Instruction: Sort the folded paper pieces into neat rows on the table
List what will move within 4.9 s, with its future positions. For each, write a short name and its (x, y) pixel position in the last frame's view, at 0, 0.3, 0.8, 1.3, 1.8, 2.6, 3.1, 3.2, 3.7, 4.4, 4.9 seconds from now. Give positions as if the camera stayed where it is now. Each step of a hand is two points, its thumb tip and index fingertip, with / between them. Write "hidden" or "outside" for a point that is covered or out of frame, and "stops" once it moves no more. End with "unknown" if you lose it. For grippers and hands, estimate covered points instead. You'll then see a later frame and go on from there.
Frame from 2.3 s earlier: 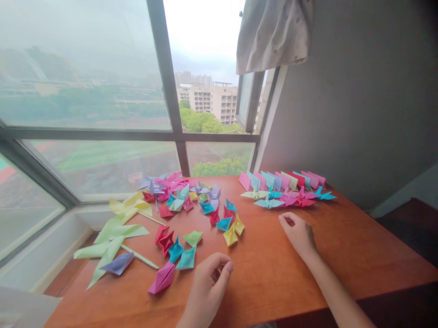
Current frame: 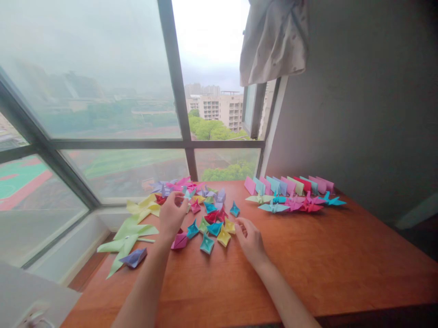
light blue paper crane: (189, 195) (219, 213) (248, 243) (250, 261) (236, 249) (315, 219) (331, 210) (330, 208) (329, 206) stops
left hand: (188, 199)/(185, 197) (213, 224)/(209, 221) (242, 259)/(240, 255) (245, 272)/(247, 278) (235, 256)/(233, 266) (241, 264)/(238, 277) (241, 264)/(238, 277) (241, 264)/(238, 276) (241, 264)/(239, 276) (242, 263)/(240, 277) (228, 235)/(229, 241)
right hand: (237, 225)/(234, 222) (240, 223)/(236, 221) (252, 233)/(251, 237) (255, 242)/(254, 251) (259, 245)/(259, 251) (321, 228)/(323, 232) (337, 214)/(338, 219) (334, 212)/(336, 217) (331, 209)/(332, 213) (301, 210)/(300, 214) (253, 220)/(252, 226)

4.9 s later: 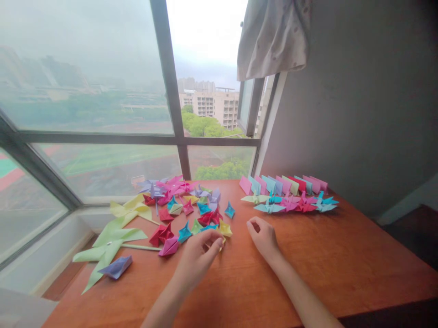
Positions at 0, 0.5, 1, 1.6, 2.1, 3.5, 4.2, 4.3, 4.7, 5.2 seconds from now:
lavender paper crane: (214, 197) (214, 197) (221, 195) (248, 238) (253, 228) (246, 221) (267, 214) (269, 215) (262, 218) (261, 217)
left hand: (223, 240)/(224, 246) (206, 197)/(209, 193) (212, 196)/(216, 196) (240, 226)/(243, 226) (247, 232)/(247, 242) (242, 233)/(244, 234) (239, 228)/(239, 236) stops
right hand: (249, 223)/(248, 228) (250, 221)/(249, 227) (250, 221)/(248, 227) (248, 225)/(251, 233) (260, 217)/(260, 226) (247, 228)/(245, 223) (272, 221)/(272, 226) (275, 222)/(276, 227) (269, 222)/(271, 227) (266, 221)/(269, 226)

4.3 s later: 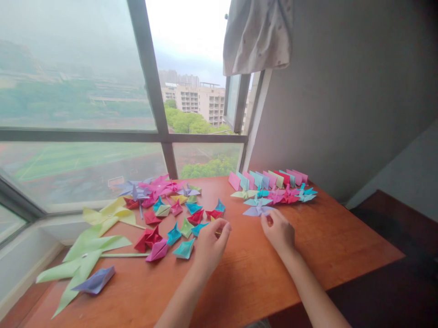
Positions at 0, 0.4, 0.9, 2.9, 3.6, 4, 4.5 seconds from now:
lavender paper crane: (138, 193) (138, 193) (138, 193) (136, 194) (225, 241) (230, 260) (229, 263)
left hand: (231, 225)/(232, 233) (231, 226)/(232, 234) (230, 227)/(232, 235) (149, 191)/(150, 191) (229, 280)/(244, 275) (212, 260)/(217, 257) (222, 267)/(219, 279)
right hand: (264, 215)/(265, 220) (258, 216)/(261, 220) (256, 215)/(258, 219) (230, 230)/(232, 238) (229, 243)/(224, 243) (235, 255)/(233, 260) (246, 246)/(252, 260)

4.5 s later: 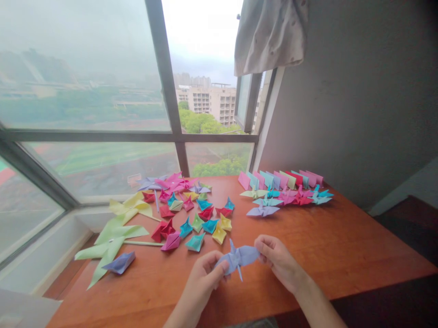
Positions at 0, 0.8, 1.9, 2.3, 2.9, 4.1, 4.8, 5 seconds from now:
lavender paper crane: (237, 258) (238, 244) (282, 210) stops
pink paper crane: hidden hidden (184, 184) (184, 184) (184, 184) (185, 183) (238, 222) (250, 241)
left hand: (230, 261)/(227, 272) (236, 258)/(235, 270) (237, 264)/(235, 278) (237, 264)/(235, 278) (236, 265)/(235, 279) (185, 179)/(184, 185) (227, 225)/(228, 235) (244, 253)/(245, 264)
right hand: (255, 243)/(260, 257) (248, 251)/(246, 255) (286, 215)/(288, 219) (286, 214)/(288, 219) (278, 217)/(280, 222) (247, 232)/(248, 240) (250, 232)/(247, 238) (254, 237)/(250, 244)

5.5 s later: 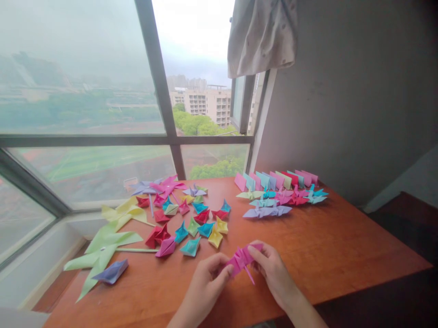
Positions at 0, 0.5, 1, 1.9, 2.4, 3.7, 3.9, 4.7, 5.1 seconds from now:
pink paper crane: (242, 259) (230, 250) (230, 251) (302, 211) (297, 209) stops
lavender paper crane: (196, 191) (196, 191) (196, 191) (196, 191) (196, 191) (197, 191) (199, 188) (237, 243) (238, 252)
left hand: (234, 267)/(233, 278) (223, 260)/(221, 272) (226, 262)/(225, 275) (229, 265)/(228, 279) (229, 265)/(228, 279) (190, 187)/(190, 190) (191, 184)/(190, 187) (232, 251)/(234, 257) (224, 253)/(224, 252)
right hand: (249, 247)/(249, 257) (257, 238)/(261, 253) (239, 261)/(237, 266) (306, 217)/(306, 220) (303, 214)/(302, 217) (253, 233)/(251, 236) (253, 234)/(252, 238) (240, 250)/(238, 256) (245, 255)/(245, 264)

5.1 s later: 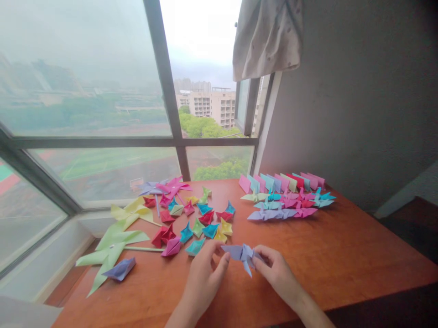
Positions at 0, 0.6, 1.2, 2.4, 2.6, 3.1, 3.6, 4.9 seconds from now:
lavender paper crane: (243, 253) (247, 267) (233, 249) (321, 213) stops
yellow paper boat: (226, 228) (226, 228) (226, 228) (226, 228) (226, 228) (226, 228) (226, 228) (270, 234)
left hand: (229, 254)/(229, 254) (236, 271)/(232, 280) (227, 257)/(225, 267) (242, 274)/(242, 279) (241, 274)/(243, 279) (242, 274)/(243, 279) (241, 275)/(243, 280) (216, 263)/(221, 263)
right hand: (250, 258)/(250, 267) (252, 266)/(254, 275) (263, 243)/(262, 253) (328, 217)/(329, 221) (324, 214)/(325, 217) (323, 212)/(324, 214) (275, 224)/(272, 224) (277, 242)/(276, 243)

